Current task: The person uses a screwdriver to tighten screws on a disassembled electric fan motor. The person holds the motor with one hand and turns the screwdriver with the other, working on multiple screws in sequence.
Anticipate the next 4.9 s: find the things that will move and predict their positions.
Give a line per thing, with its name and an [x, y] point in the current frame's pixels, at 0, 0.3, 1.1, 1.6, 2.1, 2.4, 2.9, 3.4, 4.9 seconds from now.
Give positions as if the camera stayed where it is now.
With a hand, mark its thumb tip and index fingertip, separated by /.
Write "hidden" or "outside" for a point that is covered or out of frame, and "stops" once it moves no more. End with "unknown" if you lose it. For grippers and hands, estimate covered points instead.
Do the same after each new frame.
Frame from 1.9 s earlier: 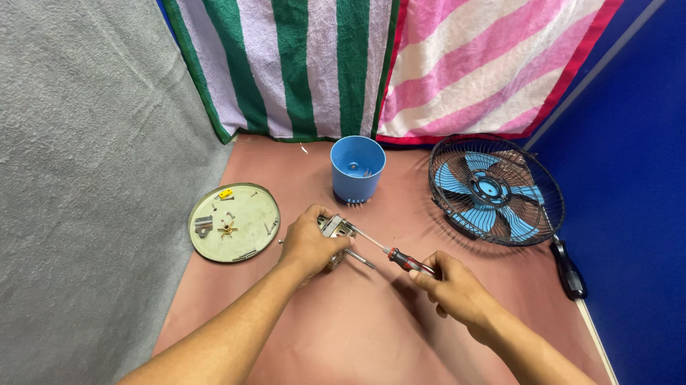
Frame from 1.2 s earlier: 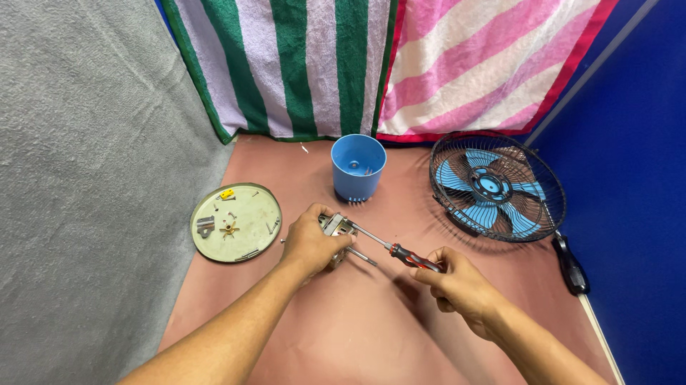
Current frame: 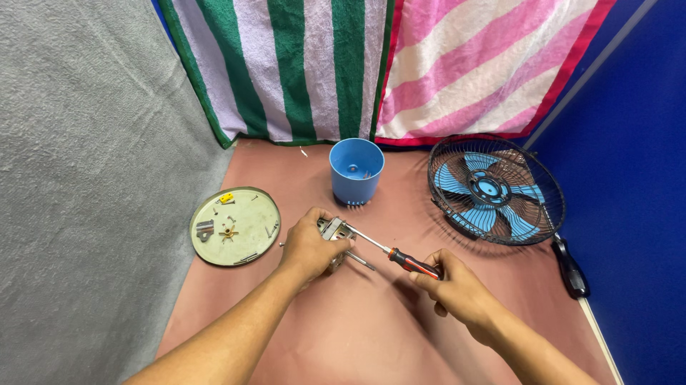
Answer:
right hand: [414, 275]/[425, 279] [413, 270]/[415, 276] [420, 266]/[415, 275] [413, 275]/[423, 273] [420, 268]/[424, 287] [415, 274]/[425, 280] [419, 260]/[419, 283] [414, 277]/[425, 273] [415, 275]/[421, 278]

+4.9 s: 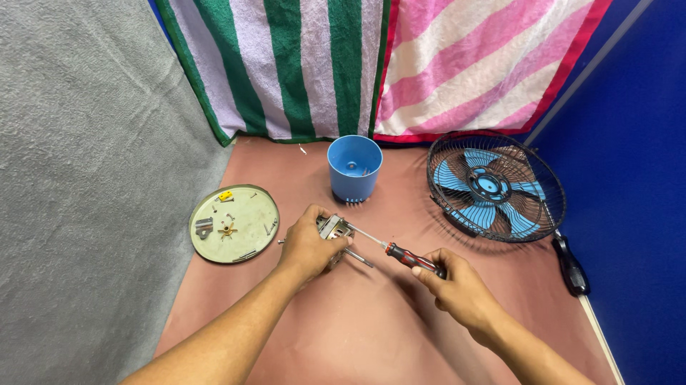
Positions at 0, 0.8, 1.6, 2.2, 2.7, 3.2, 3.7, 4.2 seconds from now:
red and black screwdriver: [393, 250] [393, 251] [394, 249] [391, 252] [387, 261] [373, 245] [390, 249] [390, 249]
right hand: [415, 272]/[421, 275] [414, 272]/[415, 277] [419, 262]/[416, 266] [404, 268]/[400, 274] [398, 287]/[396, 292] [392, 264]/[396, 265] [408, 269]/[414, 268] [410, 269]/[412, 262]

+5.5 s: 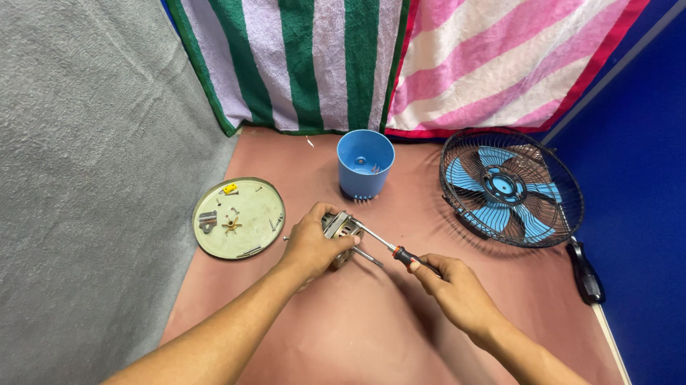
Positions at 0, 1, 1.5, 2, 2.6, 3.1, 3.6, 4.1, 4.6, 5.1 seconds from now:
metal fan motor with shaft: [340, 234] [340, 242] [340, 242] [340, 242] [340, 242] [340, 242] [340, 242] [342, 241] [351, 250] [364, 261]
red and black screwdriver: [401, 253] [416, 253] [404, 251] stops
small silver bolt: [286, 237] [289, 244] [291, 247] [329, 269] [369, 286] [401, 300] [382, 296] [371, 271] hidden hidden
left hand: [358, 242]/[339, 217] [294, 234]/[295, 222] [288, 244]/[291, 243] [325, 271]/[323, 263] [384, 293]/[387, 289] [390, 293]/[390, 298] [374, 289]/[372, 301] [316, 247]/[311, 256] [331, 246]/[331, 248] [344, 240]/[342, 242]
right hand: [412, 265]/[416, 279] [427, 278]/[436, 265] [414, 276]/[424, 250] [383, 282]/[380, 277] [394, 289]/[389, 292] [399, 297]/[395, 297] [382, 300]/[384, 293] [377, 278]/[373, 280] [367, 267]/[364, 273] [386, 264]/[379, 270]

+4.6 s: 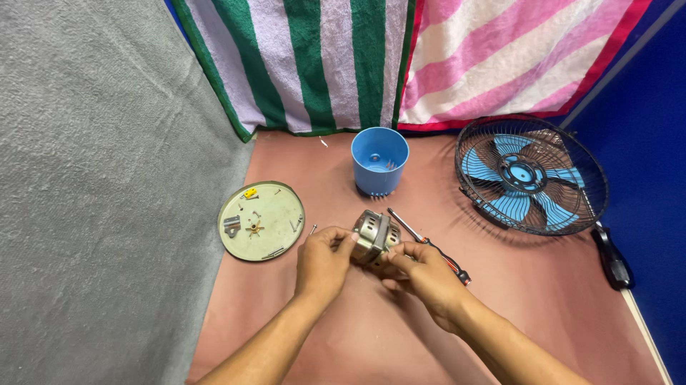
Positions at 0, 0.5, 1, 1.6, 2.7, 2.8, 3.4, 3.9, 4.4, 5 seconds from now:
metal fan motor with shaft: [374, 240] [387, 249] [378, 247] [379, 252] [378, 255] stops
left hand: [353, 237]/[353, 239] [366, 230]/[363, 233] [350, 229]/[348, 236] [360, 222]/[359, 216] [368, 225]/[365, 225] [368, 225]/[365, 225] [368, 225]/[366, 226] [370, 225]/[366, 226] [369, 226]/[366, 229] [369, 233]/[370, 228]
right hand: [390, 256]/[387, 261] [408, 252]/[402, 258] [396, 266]/[396, 271] [405, 248]/[401, 253] [398, 243]/[398, 242] [397, 241]/[398, 245] [391, 239]/[391, 246] [393, 239]/[394, 245] stops

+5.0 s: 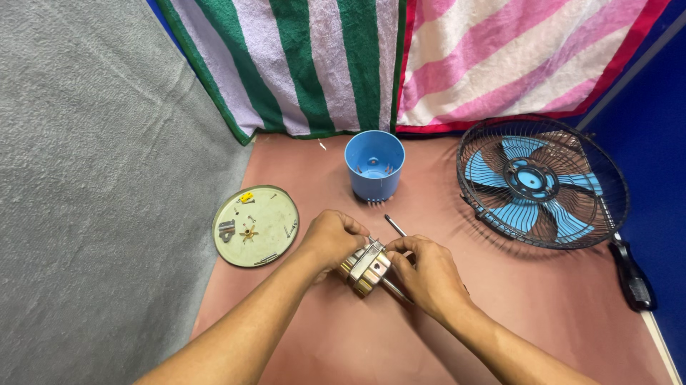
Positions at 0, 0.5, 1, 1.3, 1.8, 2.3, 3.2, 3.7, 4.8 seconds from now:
metal fan motor with shaft: [366, 266] [368, 269] [377, 262] [373, 257] [361, 244] [356, 239] [354, 240] [357, 240] [361, 251]
red and black screwdriver: [398, 228] [398, 228] [398, 228] [398, 228] [422, 256] [429, 269] [411, 278] [414, 279] [423, 276]
left hand: [366, 242]/[368, 237] [371, 245]/[368, 241] [389, 283]/[370, 237] [381, 269]/[370, 236] [366, 257]/[357, 224] [364, 251]/[353, 219] [362, 255]/[351, 219] [365, 256]/[353, 219] [378, 258]/[357, 228]
right hand: [389, 256]/[391, 250] [390, 251]/[391, 254] [393, 253]/[393, 254] [395, 258]/[390, 247] [436, 283]/[438, 259] [430, 286]/[436, 279] [418, 282]/[414, 310] [431, 280]/[424, 311] [434, 286]/[441, 297]

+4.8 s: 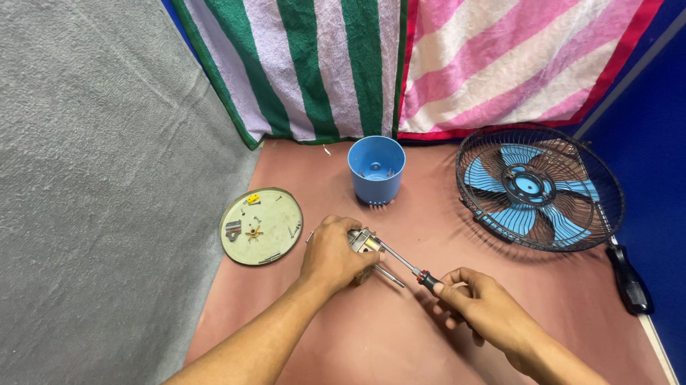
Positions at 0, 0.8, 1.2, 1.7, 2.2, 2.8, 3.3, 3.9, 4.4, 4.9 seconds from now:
red and black screwdriver: [424, 277] [428, 282] [433, 286] [435, 287] [433, 285] [427, 278] [424, 276] [423, 278] [421, 273] [415, 272]
left hand: [380, 259]/[360, 230] [381, 266]/[362, 226] [381, 263]/[364, 232] [379, 261]/[363, 233] [379, 261]/[363, 233] [375, 249]/[357, 226] [375, 250]/[358, 228] [377, 254]/[357, 229] [371, 245]/[353, 229] [367, 247]/[353, 228]
right hand: [435, 287]/[442, 299] [433, 301]/[442, 299] [440, 305]/[447, 302] [442, 305]/[448, 302] [443, 297]/[444, 299] [439, 288]/[438, 293] [436, 284]/[435, 294] [441, 281]/[432, 295] [436, 280]/[430, 292] [431, 280]/[424, 294]

